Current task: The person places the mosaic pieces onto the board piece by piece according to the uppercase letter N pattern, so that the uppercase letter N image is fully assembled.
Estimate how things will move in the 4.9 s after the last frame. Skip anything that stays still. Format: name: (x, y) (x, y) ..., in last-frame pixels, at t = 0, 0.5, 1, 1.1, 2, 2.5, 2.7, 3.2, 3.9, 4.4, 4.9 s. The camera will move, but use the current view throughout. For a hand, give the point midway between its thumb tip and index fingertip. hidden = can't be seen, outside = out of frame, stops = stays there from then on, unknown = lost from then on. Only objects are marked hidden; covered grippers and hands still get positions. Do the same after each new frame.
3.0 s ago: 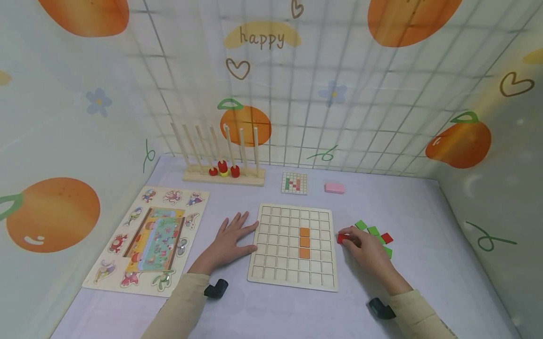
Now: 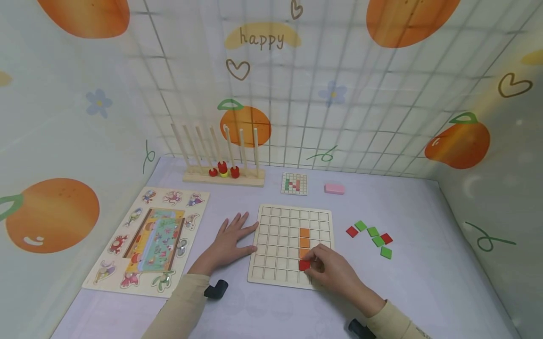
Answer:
right hand: (304, 267) (304, 267) (303, 268) (303, 268) (308, 260) (321, 249) (328, 245) (344, 235) (348, 231) (343, 235) (342, 236)

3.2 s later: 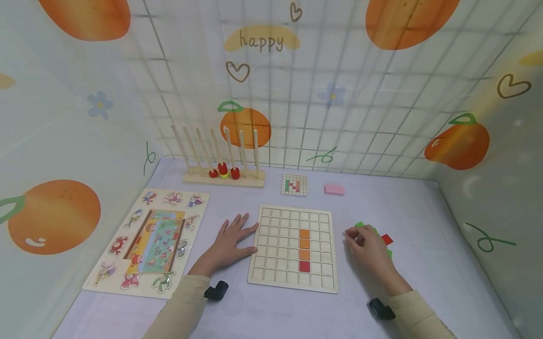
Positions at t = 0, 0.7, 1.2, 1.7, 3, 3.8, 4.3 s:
red square mosaic tile: (351, 233) (349, 232) (344, 237) (344, 237) (340, 236) (323, 239) (307, 244)
right hand: (344, 236) (348, 232) (343, 236) (342, 237) (338, 235) (321, 239) (306, 244)

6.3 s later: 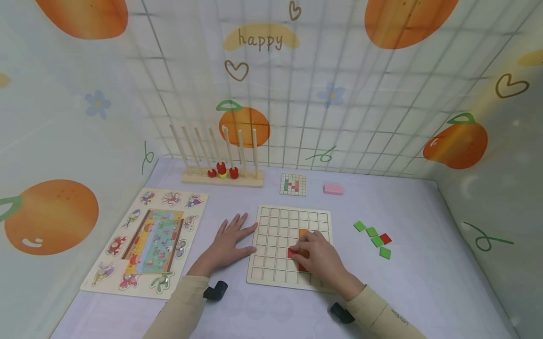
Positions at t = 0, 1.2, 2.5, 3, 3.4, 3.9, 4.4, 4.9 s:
right hand: (290, 253) (307, 249) (363, 233) (379, 234) (382, 237) stops

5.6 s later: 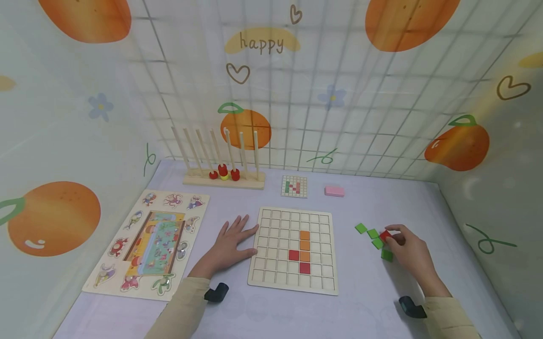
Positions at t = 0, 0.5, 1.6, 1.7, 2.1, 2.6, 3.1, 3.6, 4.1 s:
red square mosaic tile: (385, 235) (375, 235) (341, 241) (338, 241) (327, 242) (314, 243) (301, 242) (289, 243) (283, 243)
right hand: (384, 234) (373, 235) (341, 239) (338, 239) (325, 241) (311, 242) (299, 242) (286, 243) (281, 242)

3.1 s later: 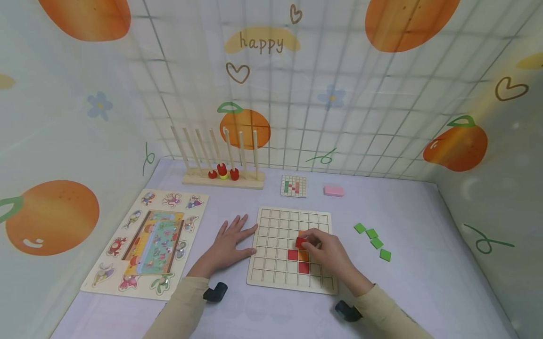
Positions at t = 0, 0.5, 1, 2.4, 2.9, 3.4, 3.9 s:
red square mosaic tile: (300, 242) (288, 243) (283, 243) stops
right hand: (298, 242) (285, 242) (280, 242) (280, 244) (288, 241) (301, 241) (316, 238)

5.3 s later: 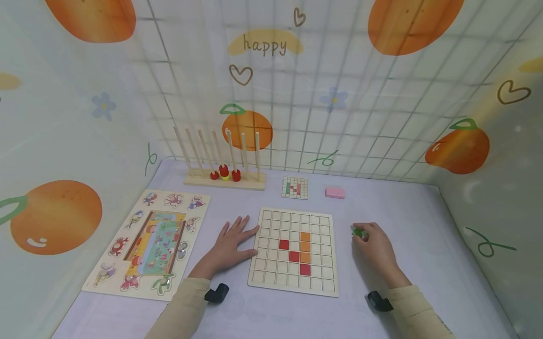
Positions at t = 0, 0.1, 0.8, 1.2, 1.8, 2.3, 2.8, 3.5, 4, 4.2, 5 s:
green square mosaic tile: (359, 232) (357, 233) (349, 237) (348, 237) (346, 237) (346, 237) (343, 237) (334, 234) (321, 233) (316, 233) (288, 233)
right hand: (353, 231) (351, 232) (345, 236) (344, 238) (343, 236) (344, 236) (342, 235) (332, 233) (319, 232) (314, 233) (287, 232)

